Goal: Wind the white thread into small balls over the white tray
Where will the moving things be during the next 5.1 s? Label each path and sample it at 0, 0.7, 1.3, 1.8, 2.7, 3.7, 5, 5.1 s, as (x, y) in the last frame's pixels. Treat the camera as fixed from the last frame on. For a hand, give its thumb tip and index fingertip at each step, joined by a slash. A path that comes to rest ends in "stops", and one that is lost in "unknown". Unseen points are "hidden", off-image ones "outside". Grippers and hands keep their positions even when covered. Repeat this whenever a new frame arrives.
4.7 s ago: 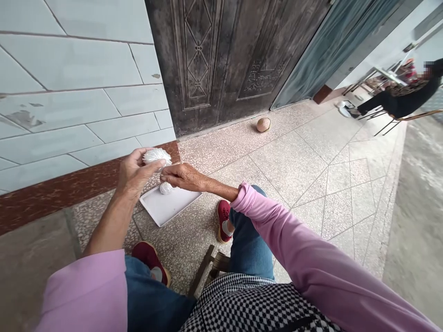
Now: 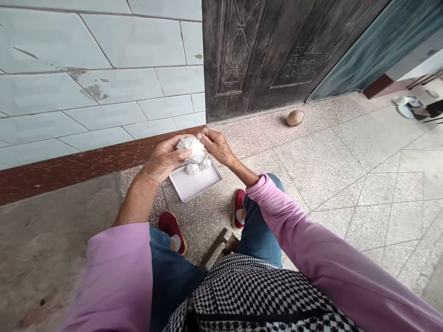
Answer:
large white thread ball: (192, 150) (176, 140) (198, 154) (189, 140) (191, 142) (166, 133) (194, 152) (190, 148)
left hand: (193, 153)/(192, 143) (187, 140)/(169, 128) (200, 145)/(198, 147) (190, 142)/(179, 131) (193, 140)/(193, 135) (171, 126)/(159, 128) (196, 144)/(192, 149) (191, 142)/(188, 143)
right hand: (189, 132)/(202, 143) (180, 155)/(188, 163) (189, 124)/(206, 141) (193, 138)/(200, 146) (179, 115)/(199, 132) (174, 154)/(179, 159) (180, 125)/(197, 139) (178, 124)/(195, 140)

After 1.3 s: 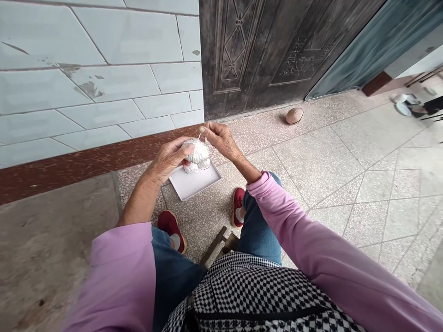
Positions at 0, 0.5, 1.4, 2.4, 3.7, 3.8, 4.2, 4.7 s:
large white thread ball: (197, 152) (188, 138) (190, 141) (164, 131) (193, 150) (189, 146) (162, 131) (182, 145)
left hand: (199, 144)/(197, 146) (188, 141)/(177, 129) (192, 138)/(191, 133) (170, 124)/(157, 126) (195, 143)/(191, 148) (190, 140)/(187, 141) (164, 128)/(158, 130) (190, 150)/(186, 139)
right hand: (188, 122)/(205, 139) (192, 136)/(199, 145) (177, 113)/(198, 130) (173, 153)/(177, 157) (178, 123)/(196, 137) (176, 122)/(193, 138) (167, 150)/(181, 160) (165, 128)/(193, 137)

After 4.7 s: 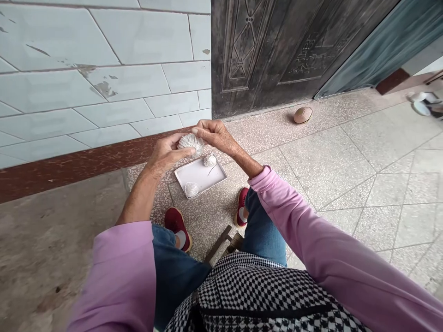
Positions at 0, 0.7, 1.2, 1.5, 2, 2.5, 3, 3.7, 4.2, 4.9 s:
large white thread ball: (190, 144) (195, 139) (174, 133) (183, 139) (197, 145) (189, 138) (170, 131) (196, 142) (182, 134) (183, 139)
left hand: (198, 149)/(193, 137) (196, 145)/(189, 130) (182, 136)/(163, 125) (191, 146)/(178, 132) (200, 140)/(196, 136) (192, 140)/(186, 130) (178, 131)/(158, 124) (200, 143)/(194, 132) (186, 134)/(176, 126) (190, 143)/(177, 131)
right hand: (175, 127)/(201, 136) (184, 122)/(201, 135) (170, 148)/(186, 156) (178, 119)/(197, 137) (185, 114)/(205, 130) (176, 118)/(200, 132) (167, 156)/(184, 161) (183, 112)/(203, 128) (181, 130)/(192, 140) (181, 113)/(198, 133)

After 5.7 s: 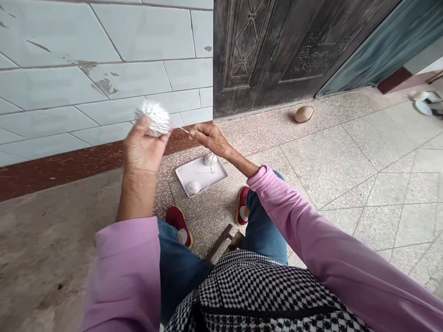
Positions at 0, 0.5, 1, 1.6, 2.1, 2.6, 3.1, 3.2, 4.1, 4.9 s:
large white thread ball: (154, 119) (15, 164) (92, 136) (160, 128) (189, 138) (198, 142) (191, 136) (184, 131) (197, 142) (189, 133)
left hand: (150, 120)/(143, 114) (16, 161)/outside (87, 118)/(87, 138) (163, 122)/(152, 125) (196, 136)/(189, 131) (205, 137)/(200, 131) (196, 139)/(188, 130) (189, 134)/(178, 124) (205, 142)/(202, 140) (195, 137)/(190, 125)
right hand: (179, 127)/(191, 140) (219, 119)/(232, 126) (214, 133)/(212, 136) (171, 149)/(179, 155) (179, 112)/(202, 128) (179, 115)/(203, 126) (178, 115)/(198, 128) (178, 122)/(196, 131) (187, 115)/(205, 131) (183, 121)/(198, 132)

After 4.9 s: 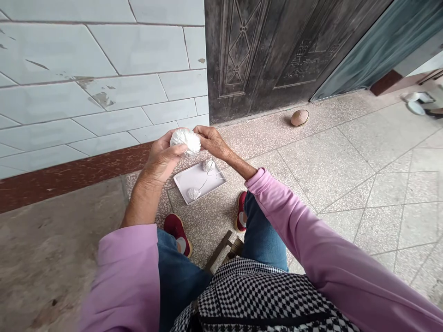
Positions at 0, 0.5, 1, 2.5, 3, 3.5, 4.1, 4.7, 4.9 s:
large white thread ball: (185, 142) (166, 136) (187, 147) (164, 138) (192, 156) (188, 147) (152, 134) (190, 150) (189, 149)
left hand: (191, 146)/(186, 134) (170, 134)/(156, 132) (193, 148)/(186, 138) (171, 137)/(156, 132) (198, 162)/(194, 145) (184, 151)/(187, 132) (159, 132)/(141, 130) (194, 158)/(185, 140) (196, 152)/(185, 138)
right hand: (179, 130)/(195, 140) (178, 151)/(186, 158) (178, 127)/(196, 141) (180, 147)/(192, 156) (174, 138)/(198, 143) (173, 127)/(192, 138) (174, 157)/(183, 165) (182, 111)/(198, 133) (180, 121)/(197, 138)

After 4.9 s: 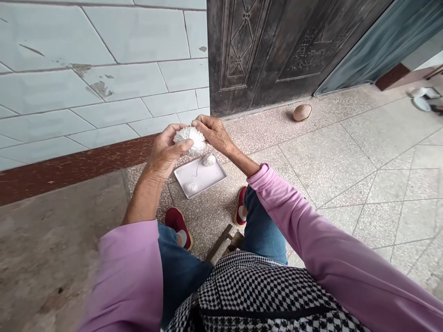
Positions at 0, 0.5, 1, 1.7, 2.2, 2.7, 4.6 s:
large white thread ball: (190, 141) (180, 132) (185, 136) (192, 142) (174, 131) hidden (179, 130)
left hand: (196, 144)/(185, 130) (189, 131)/(174, 117) unknown
right hand: (180, 113)/(198, 131) (175, 136)/(188, 143) (166, 149)/(184, 157) (185, 116)/(200, 131) (182, 143)/(188, 151) (168, 142)/(187, 152) (186, 139)/(192, 146)

